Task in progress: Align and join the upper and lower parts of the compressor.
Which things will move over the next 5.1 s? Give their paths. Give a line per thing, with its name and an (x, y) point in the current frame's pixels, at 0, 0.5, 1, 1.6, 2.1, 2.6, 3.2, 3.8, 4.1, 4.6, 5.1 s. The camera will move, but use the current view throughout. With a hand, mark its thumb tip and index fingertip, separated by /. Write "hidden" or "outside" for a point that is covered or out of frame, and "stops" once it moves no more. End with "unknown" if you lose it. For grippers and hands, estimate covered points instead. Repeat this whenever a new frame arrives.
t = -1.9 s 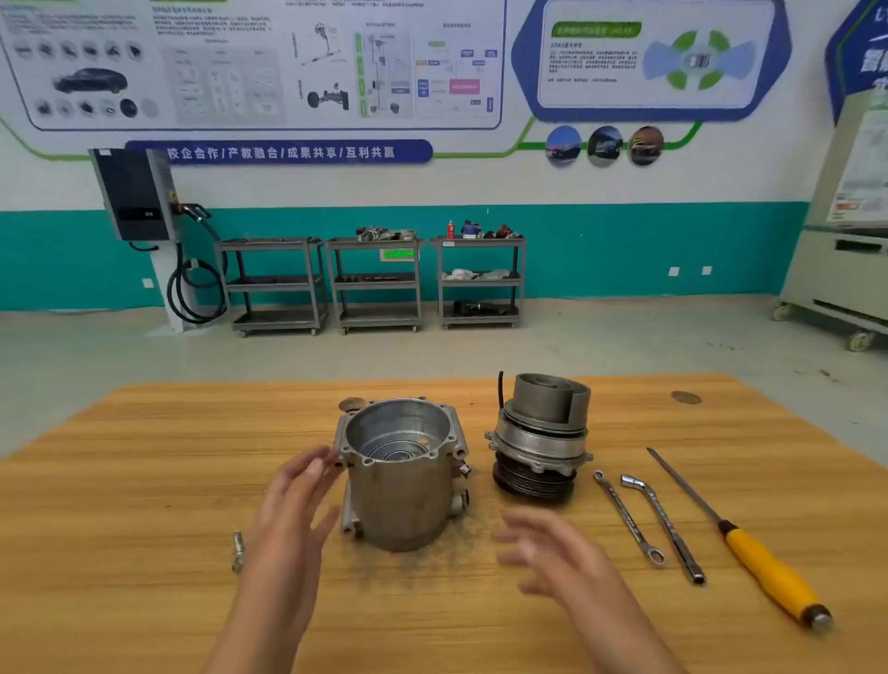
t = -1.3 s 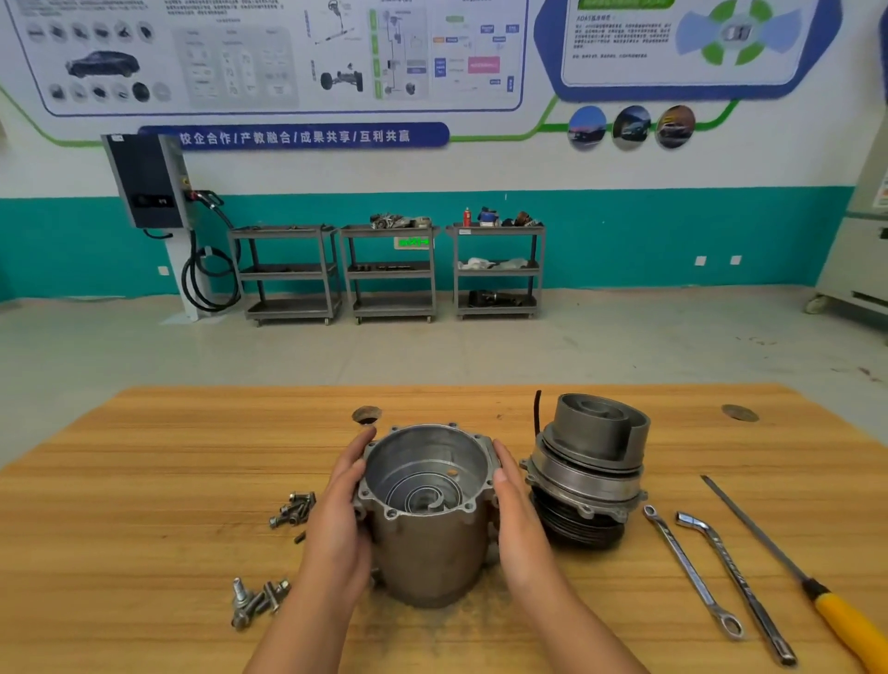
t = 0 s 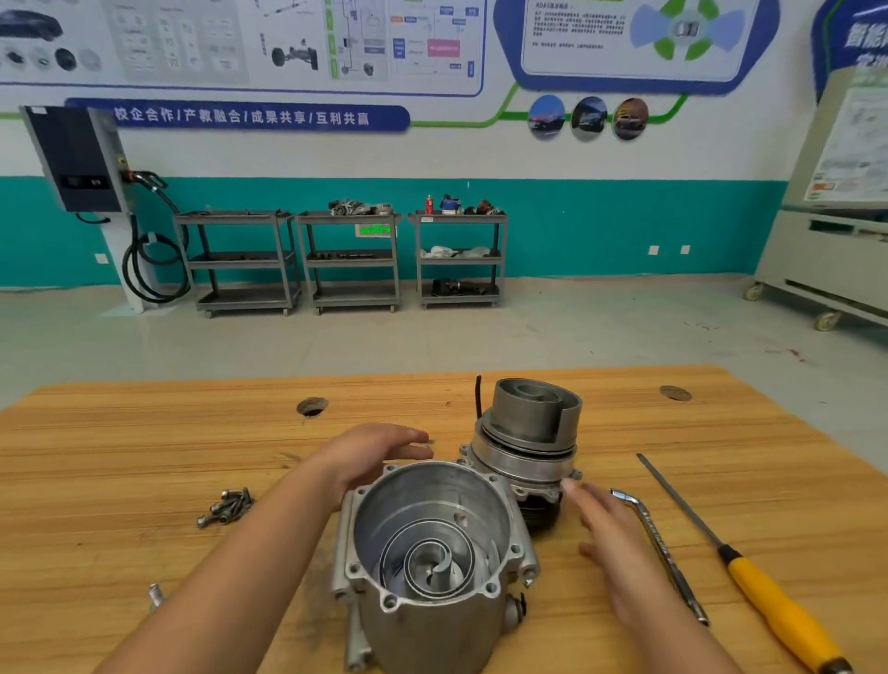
upper compressor part with scroll and pulley: (527, 447) (526, 447) (519, 447) (494, 434) (488, 432) (493, 429) (483, 427) (485, 429) (487, 430) (473, 426) (476, 426)
left hand: (416, 432)/(430, 438) (460, 428)/(480, 466) (460, 443)/(465, 463) (436, 423)/(453, 440) (429, 414)/(442, 434) (429, 418)/(439, 420) (429, 418)/(444, 431) (434, 417)/(449, 432) (434, 407)/(441, 425) (430, 416)/(436, 430) (421, 419)/(434, 440)
right hand: (558, 476)/(575, 475) (574, 440)/(562, 470) (551, 440)/(537, 450) (536, 435)/(511, 429) (514, 416)/(498, 417) (543, 436)/(525, 432) (529, 474)/(494, 496) (555, 449)/(533, 449) (557, 452)/(534, 448) (541, 469)/(514, 480) (539, 467)/(514, 475)

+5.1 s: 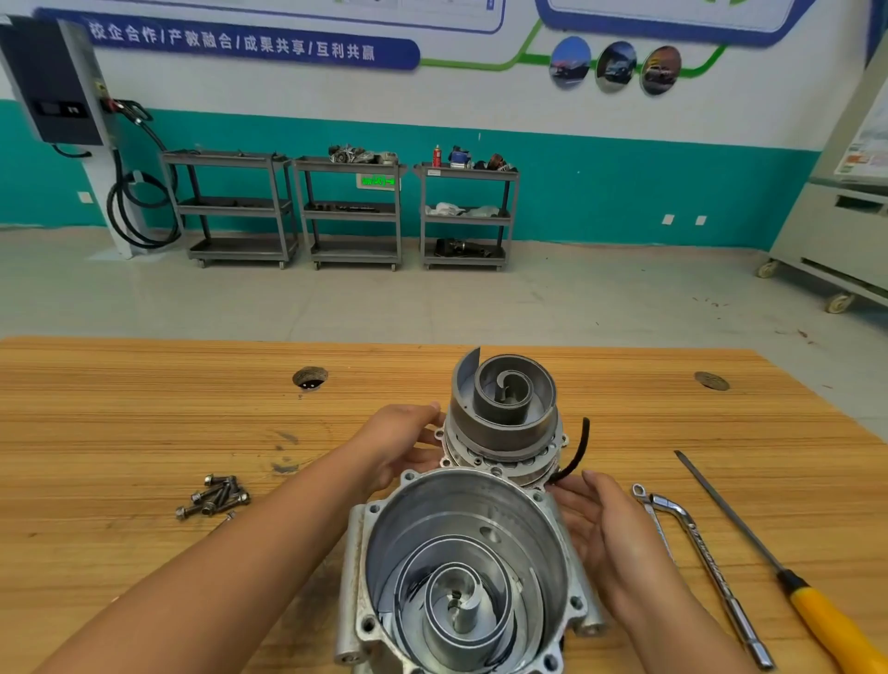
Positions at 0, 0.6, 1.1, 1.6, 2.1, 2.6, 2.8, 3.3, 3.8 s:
upper compressor part with scroll and pulley: (504, 418) (527, 417) (527, 415) (501, 421) (510, 424) (526, 420) (518, 421) (501, 416) (516, 419)
left hand: (437, 404)/(451, 428) (440, 380)/(464, 396) (443, 391)/(461, 396) (441, 384)/(460, 407) (423, 355)/(460, 387) (441, 392)/(465, 424) (442, 393)/(462, 414) (438, 395)/(455, 403) (452, 391)/(472, 437)
right hand: (575, 469)/(545, 476) (594, 450)/(574, 439) (597, 448)/(575, 440) (575, 446)/(541, 455) (589, 441)/(559, 445) (604, 462)/(571, 475) (595, 466)/(563, 476) (587, 443)/(558, 454) (561, 406)/(528, 415)

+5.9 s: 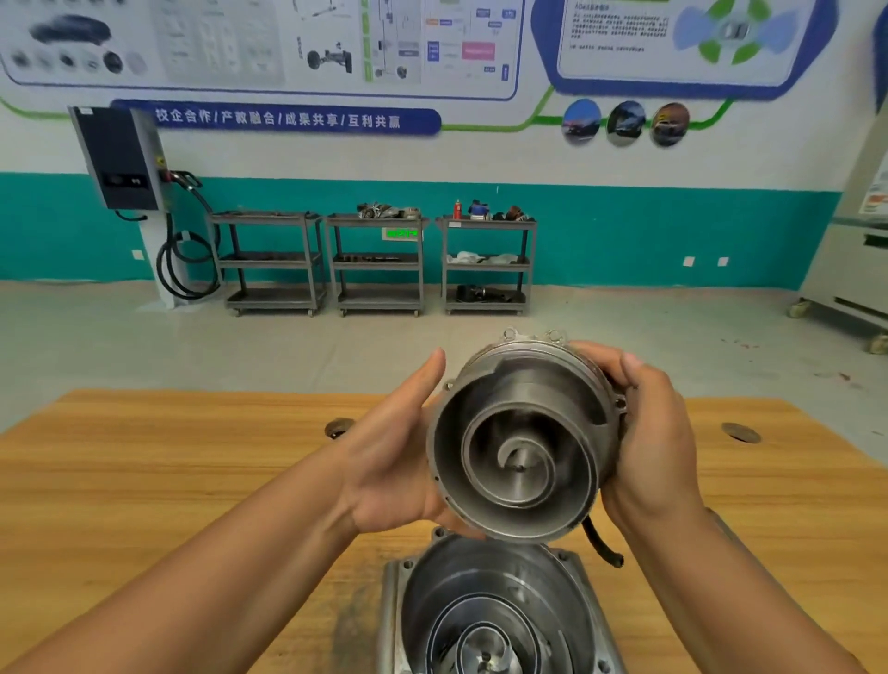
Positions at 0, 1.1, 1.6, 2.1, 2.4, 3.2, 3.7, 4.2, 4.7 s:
upper compressor part with scroll and pulley: (527, 438) (540, 459) hidden hidden hidden hidden hidden (516, 595) (512, 591)
left hand: (447, 356)/(521, 410) (468, 383)/(510, 377) unknown
right hand: (615, 353)/(553, 348) (637, 404)/(592, 389) unknown

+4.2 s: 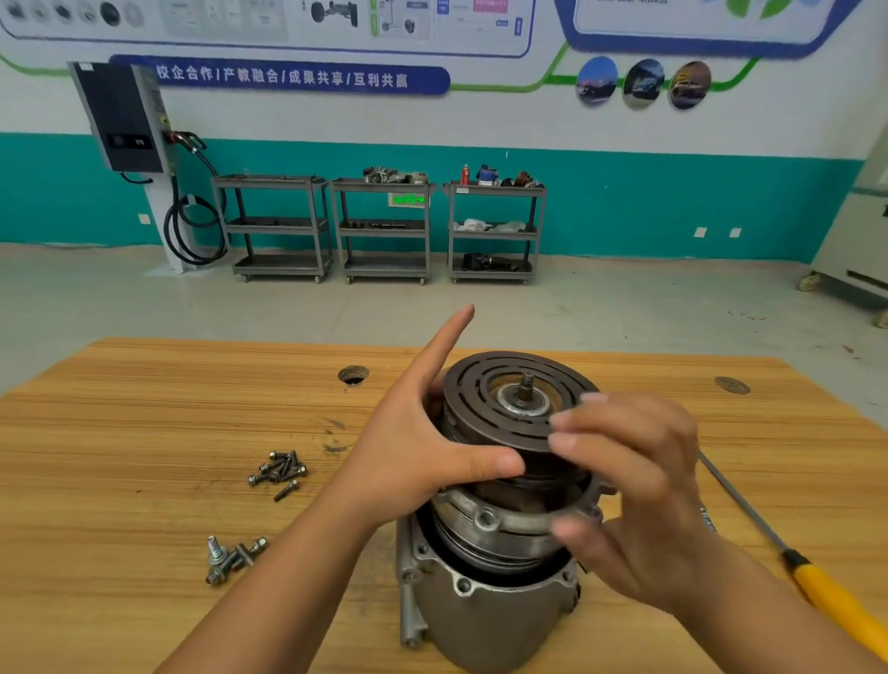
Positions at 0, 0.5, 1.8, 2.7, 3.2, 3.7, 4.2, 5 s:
lower compressor housing, grey cylinder: (488, 605) (488, 605) (493, 607) (490, 602) (469, 575) (470, 578) (476, 581) (488, 594)
upper compressor part with scroll and pulley: (513, 459) (522, 481) (513, 507) (504, 504) (481, 478) (478, 483) (480, 484) (498, 500)
left hand: (536, 468)/(477, 303) (526, 526)/(461, 321) (510, 630)/(424, 411) (486, 616)/(423, 444) (463, 582)/(408, 431) (467, 594)/(409, 414) (488, 587)/(394, 428) (489, 536)/(424, 436)
right hand: (566, 490)/(549, 424) (592, 576)/(544, 409) (560, 642)/(554, 446) (525, 625)/(547, 486) (515, 595)/(528, 458) (519, 594)/(520, 409) (542, 584)/(506, 422) (520, 596)/(530, 425)

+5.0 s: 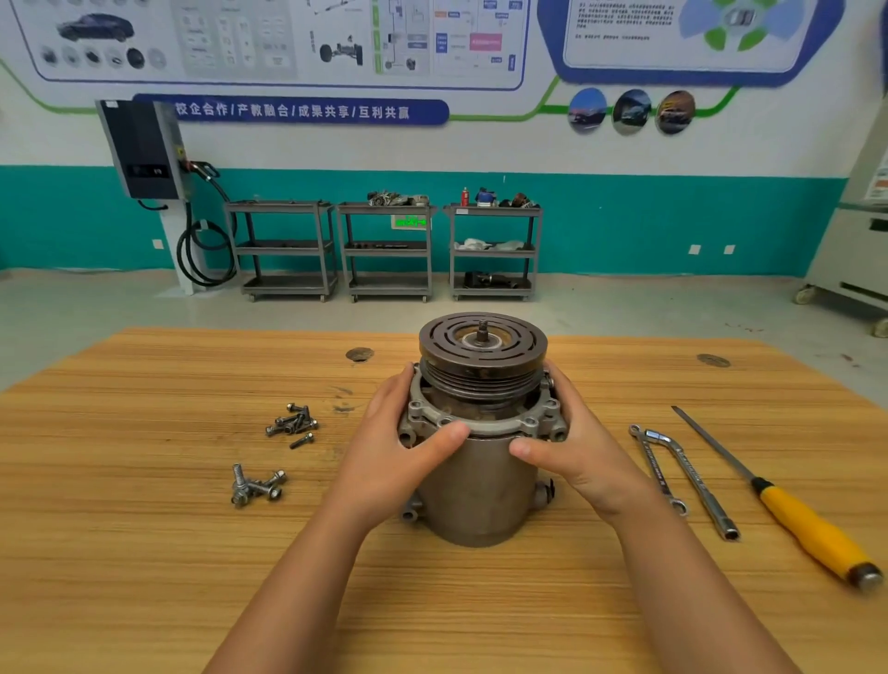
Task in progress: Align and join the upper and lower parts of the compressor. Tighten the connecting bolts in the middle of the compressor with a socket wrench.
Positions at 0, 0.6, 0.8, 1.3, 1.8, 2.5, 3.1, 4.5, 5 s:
small dark bolt: (302, 441) (302, 441) (302, 441) (302, 441) (327, 420) (374, 382) (533, 399) (527, 407) (527, 407)
L-shaped chrome socket wrench: (697, 479) (697, 479) (697, 479) (697, 479) (697, 479) (697, 479) (697, 479) (691, 468) (646, 342)
left hand: (478, 419)/(424, 350) (461, 421)/(421, 353) (466, 417)/(424, 350) (407, 383)/(398, 354) (303, 418)/(318, 412) (374, 373)/(377, 368) (527, 401)/(531, 389) (524, 448)/(494, 354) (522, 445)/(481, 348)
right hand: (503, 464)/(516, 355) (499, 450)/(519, 355) (492, 448)/(527, 354) (497, 434)/(533, 353) (514, 455)/(540, 367) (516, 455)/(539, 368) (505, 448)/(539, 372) (698, 484)/(700, 491) (649, 370)/(623, 361)

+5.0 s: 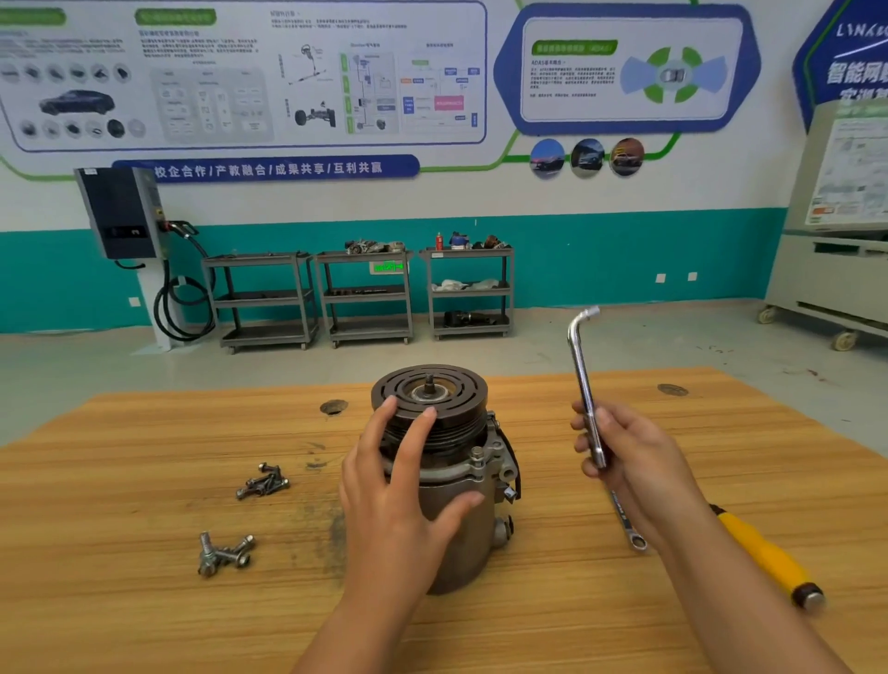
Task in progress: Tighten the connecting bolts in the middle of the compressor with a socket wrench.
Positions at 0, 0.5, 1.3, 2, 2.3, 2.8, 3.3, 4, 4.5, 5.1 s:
L-shaped chrome socket wrench: (584, 386) (505, 353) (477, 365) (481, 369) (476, 367) (476, 365) (482, 367) (469, 367) stops
left hand: (478, 493)/(430, 403) (450, 498)/(352, 401) (437, 509)/(356, 416) (433, 505)/(355, 419) (434, 503)/(355, 419) (433, 500)/(359, 418) (433, 501)/(366, 422) stops
right hand: (592, 411)/(568, 404) (491, 373)/(484, 356) (460, 386)/(472, 380) (472, 306)/(455, 285) (473, 354)/(448, 348) (450, 376)/(466, 368) (479, 374)/(453, 369) (474, 372)/(449, 378) (466, 379)/(466, 379) (467, 376)/(465, 384)

